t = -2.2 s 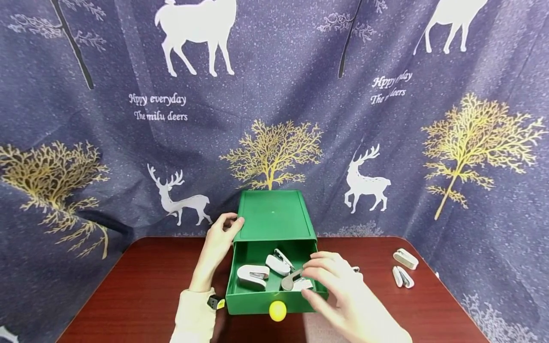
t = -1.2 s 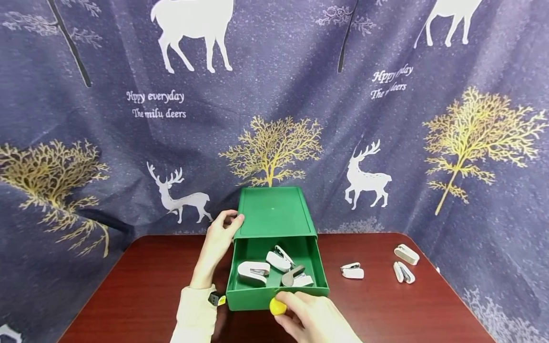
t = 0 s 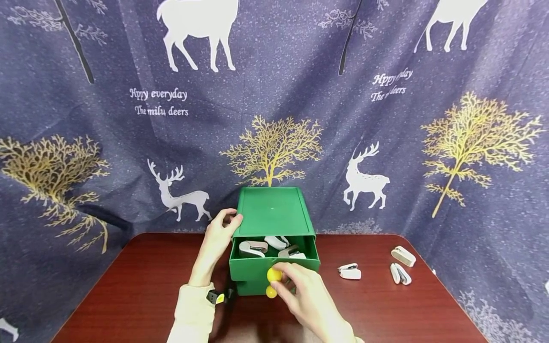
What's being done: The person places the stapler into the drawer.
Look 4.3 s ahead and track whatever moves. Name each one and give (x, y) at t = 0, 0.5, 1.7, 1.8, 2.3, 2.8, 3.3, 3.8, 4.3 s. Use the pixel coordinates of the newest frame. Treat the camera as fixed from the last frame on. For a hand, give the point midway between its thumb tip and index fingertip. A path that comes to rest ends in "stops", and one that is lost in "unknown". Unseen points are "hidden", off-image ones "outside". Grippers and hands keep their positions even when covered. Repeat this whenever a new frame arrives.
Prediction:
green drawer with yellow knob: (274, 263) (274, 254) (274, 249) stops
green drawer with yellow knob: hidden (271, 271) (271, 271) (271, 271) (272, 269) (273, 268) (272, 273) (273, 280) (273, 286)
right hand: (270, 280) (271, 265) (273, 256) (276, 257) (268, 276) (268, 276) (269, 285) (269, 302) (270, 316)

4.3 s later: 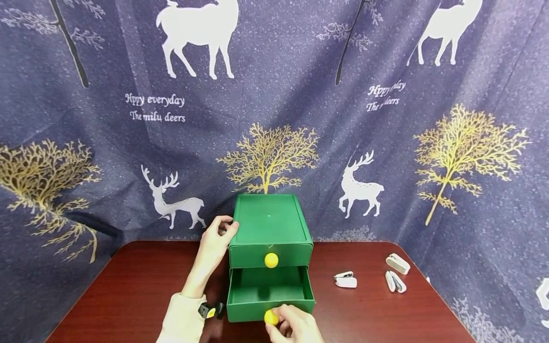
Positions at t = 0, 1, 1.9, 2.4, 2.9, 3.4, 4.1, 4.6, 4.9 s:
green drawer with yellow knob: (270, 295) (271, 308) stops
small white stapler: (395, 282) (395, 282) (395, 282) (395, 282) (395, 282) (395, 280) (395, 280) (391, 262) (384, 256)
right hand: (267, 326) outside (341, 283) (385, 261) (402, 268) (395, 280) (392, 282) (390, 262) (381, 256)

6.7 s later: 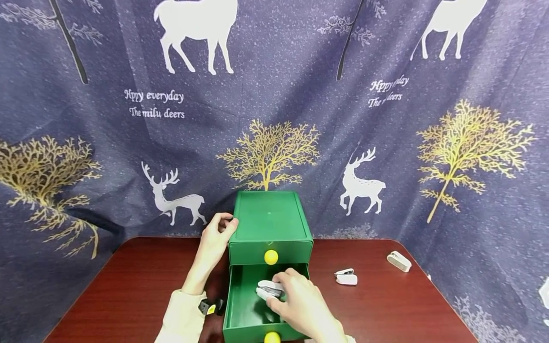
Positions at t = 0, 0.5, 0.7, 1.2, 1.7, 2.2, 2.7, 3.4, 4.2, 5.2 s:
small white stapler: (271, 291) (258, 298) (255, 301) (251, 298) stops
right hand: (269, 295) (256, 303) (254, 306) (252, 304) (247, 302) (251, 296) (288, 302) (326, 270) (342, 278) (346, 280)

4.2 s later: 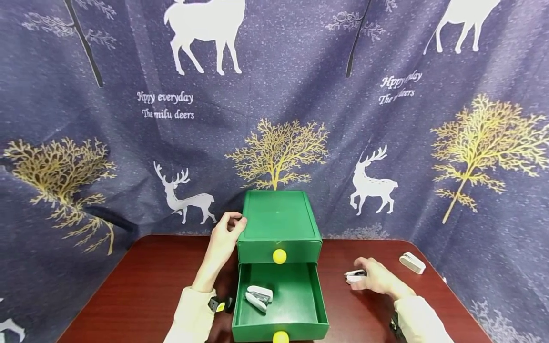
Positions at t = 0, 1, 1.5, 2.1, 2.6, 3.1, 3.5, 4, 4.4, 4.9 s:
small white stapler: (356, 276) (357, 274) (351, 268) (348, 271) (320, 287) (290, 290) (282, 284) (281, 282) (280, 284) (283, 287)
right hand: (352, 279) (356, 281) (351, 274) (346, 278) (318, 295) (288, 298) (282, 292) (281, 289) stops

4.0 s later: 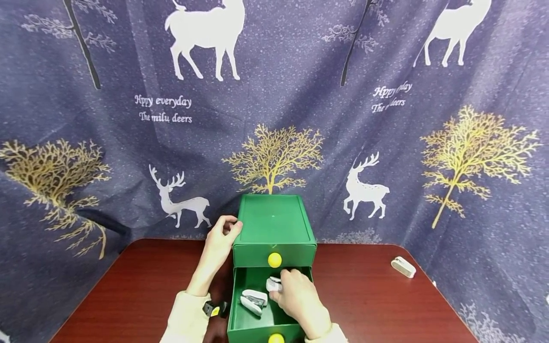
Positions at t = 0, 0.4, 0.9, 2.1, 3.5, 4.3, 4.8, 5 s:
right hand: (276, 292) (274, 295) (274, 290) (339, 269) (388, 255) (399, 265) (404, 273) (403, 274)

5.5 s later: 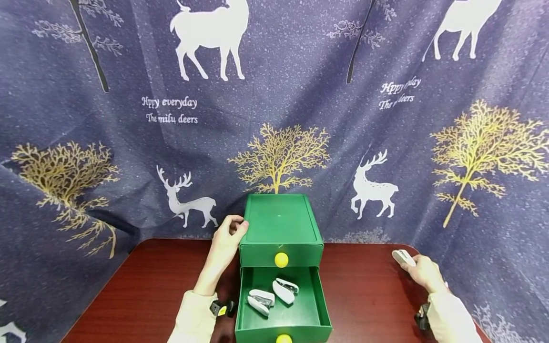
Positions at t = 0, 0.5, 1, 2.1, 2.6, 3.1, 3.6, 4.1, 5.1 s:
small cream stapler: (404, 259) (391, 254) (366, 263) (326, 283) (303, 295) (297, 308) (297, 313) stops
right hand: (407, 265) (395, 260) (370, 269) (327, 291) (306, 301) (300, 312) (302, 320) (306, 320) (295, 326)

